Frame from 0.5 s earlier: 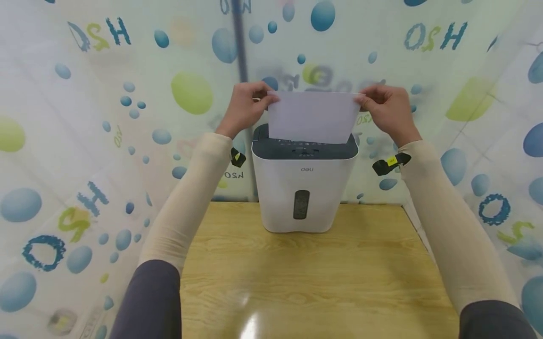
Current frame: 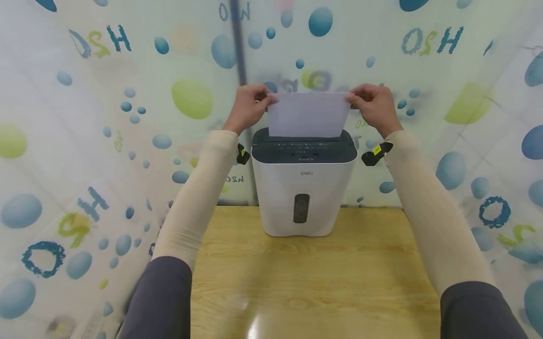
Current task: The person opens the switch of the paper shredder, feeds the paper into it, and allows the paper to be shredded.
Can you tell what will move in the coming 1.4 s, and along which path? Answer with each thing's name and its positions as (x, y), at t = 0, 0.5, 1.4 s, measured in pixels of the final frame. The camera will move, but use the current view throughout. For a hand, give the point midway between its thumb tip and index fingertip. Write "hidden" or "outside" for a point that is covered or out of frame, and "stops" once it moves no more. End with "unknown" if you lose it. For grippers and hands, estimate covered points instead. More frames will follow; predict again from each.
white sheet of paper: (308, 115) (305, 119) (306, 129)
left hand: (272, 99) (270, 104) (274, 117)
right hand: (341, 97) (335, 101) (334, 114)

